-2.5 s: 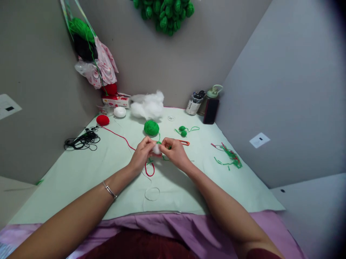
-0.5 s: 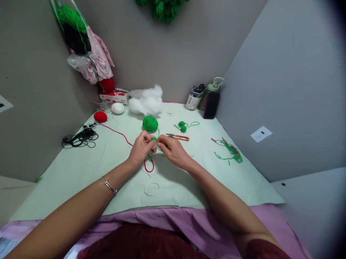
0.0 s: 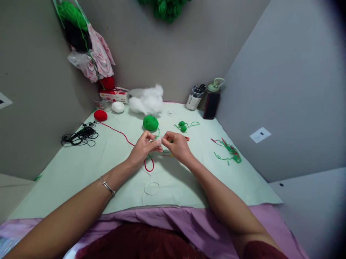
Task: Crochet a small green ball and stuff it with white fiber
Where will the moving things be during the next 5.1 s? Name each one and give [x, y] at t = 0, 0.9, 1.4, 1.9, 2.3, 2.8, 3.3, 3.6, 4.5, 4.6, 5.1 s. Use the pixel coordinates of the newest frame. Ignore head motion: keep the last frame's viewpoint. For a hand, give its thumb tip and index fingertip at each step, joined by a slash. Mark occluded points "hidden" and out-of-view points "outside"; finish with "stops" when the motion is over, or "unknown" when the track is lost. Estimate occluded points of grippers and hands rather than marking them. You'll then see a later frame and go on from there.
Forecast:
tuft of white fiber: [159, 142] [154, 142] [153, 143] [153, 144] [152, 145] [153, 138] [153, 139] [156, 142] [153, 143] [153, 143] hidden
left hand: [162, 141]/[152, 140] [158, 137]/[152, 138] [157, 140]/[152, 137] [159, 141]/[153, 138] [156, 139]/[152, 140] [159, 139]/[154, 139] [159, 142]/[154, 136] [159, 140]/[155, 137] [155, 140]/[154, 138] [155, 140]/[153, 138] [160, 140]/[156, 137]
right hand: [161, 139]/[165, 145] [159, 144]/[161, 147] [156, 145]/[156, 148] [158, 143]/[159, 148] [157, 145]/[158, 147] [158, 141]/[160, 148] [157, 137]/[160, 146] [159, 139]/[163, 146] [159, 138]/[162, 138] [158, 141]/[159, 138] [159, 139]/[165, 145]

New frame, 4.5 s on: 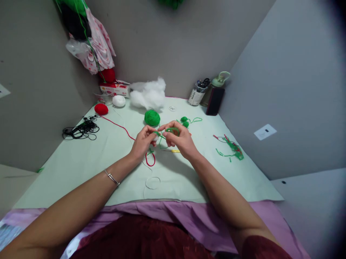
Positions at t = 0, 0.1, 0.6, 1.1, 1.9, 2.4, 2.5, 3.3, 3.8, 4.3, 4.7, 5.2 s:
small green crocheted ball: [157, 134] [156, 134] [160, 134] [157, 136] [158, 134] [162, 133] [162, 133] [158, 131] [156, 135] [159, 132] [153, 132] [143, 121]
left hand: [157, 134]/[156, 133] [157, 135]/[155, 133] [163, 135]/[159, 132] [159, 136]/[156, 134] [159, 136]/[156, 132] [161, 132]/[160, 130] [161, 133]/[160, 131] [162, 134]/[157, 129] [157, 135]/[155, 132] [161, 132]/[157, 131] [157, 132]/[152, 127] [147, 122]/[145, 117]
right hand: [162, 133]/[164, 133] [160, 135]/[162, 133] [162, 134]/[167, 140] [158, 141]/[160, 144] [158, 139]/[162, 143] [160, 130]/[166, 139] [160, 131]/[166, 139] [158, 131]/[164, 140] [155, 141]/[160, 145] [160, 133]/[163, 140] [155, 140]/[154, 144] [177, 133]/[173, 132]

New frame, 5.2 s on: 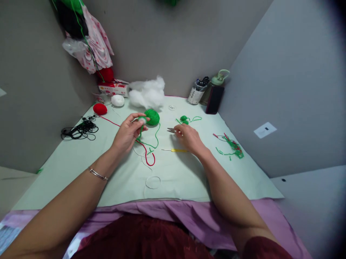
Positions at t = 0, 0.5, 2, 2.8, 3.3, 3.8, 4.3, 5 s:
small green crocheted ball: [142, 121] [150, 127] [152, 133] [151, 129] [159, 133] [156, 132] [154, 133] [154, 134]
yellow-handled crochet hook: [178, 150] [175, 149] [172, 143] [174, 148] [168, 134] [167, 132] [168, 145] [159, 142]
left hand: [146, 121]/[144, 116] [156, 129]/[157, 123] [158, 133]/[157, 128] [154, 130]/[150, 126] [164, 137]/[163, 130] [161, 133]/[163, 130] [157, 133]/[160, 130] [156, 134]/[160, 133]
right hand: [177, 133]/[172, 132] [177, 150]/[175, 150] [161, 136]/[159, 139] [160, 143]/[155, 149] [157, 133]/[165, 135] [164, 128]/[162, 134] [162, 139]/[157, 143] [156, 142]/[156, 147]

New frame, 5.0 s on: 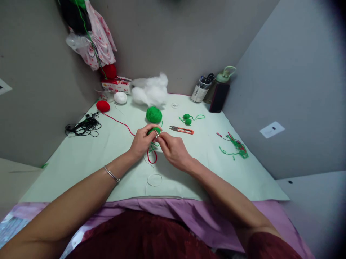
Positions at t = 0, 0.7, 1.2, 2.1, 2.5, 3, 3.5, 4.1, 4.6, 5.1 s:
small green crocheted ball: [156, 132] [150, 122] [156, 125] [162, 130] [157, 133] [162, 130] [159, 135] [158, 141] stops
yellow-handled crochet hook: [162, 140] hidden hidden hidden [184, 143] stops
left hand: [159, 132]/[163, 131] [154, 125]/[153, 121] [160, 126]/[162, 122] [164, 132]/[164, 128] [161, 136]/[157, 131] [163, 131]/[163, 129] [163, 136]/[160, 133] [145, 90]/[143, 90] [163, 75]/[161, 71] [164, 76]/[164, 73]
right hand: [159, 139]/[159, 144] [163, 154]/[161, 160] [157, 134]/[157, 141] [161, 131]/[167, 141] [162, 138]/[159, 145] [162, 133]/[168, 140] [162, 139]/[161, 144] [177, 120]/[173, 123] [166, 81]/[167, 68] [177, 51]/[174, 61]

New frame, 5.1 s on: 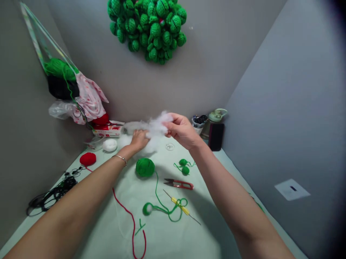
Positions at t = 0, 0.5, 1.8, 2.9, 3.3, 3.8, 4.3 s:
small green crocheted ball: [148, 209] [148, 209] [153, 199] [153, 194] [163, 193] stops
tuft of white fiber: [161, 122] [151, 167] [139, 208] [147, 205] [150, 203] [143, 206] [149, 210]
left hand: [154, 125]/[154, 121] [153, 161]/[156, 159] [152, 214]/[149, 197] unknown
right hand: [159, 121]/[159, 124] [153, 166]/[144, 164] [155, 206]/[153, 203] [149, 206]/[157, 217] [154, 204]/[156, 213] [150, 212]/[150, 222] [157, 204]/[161, 215]

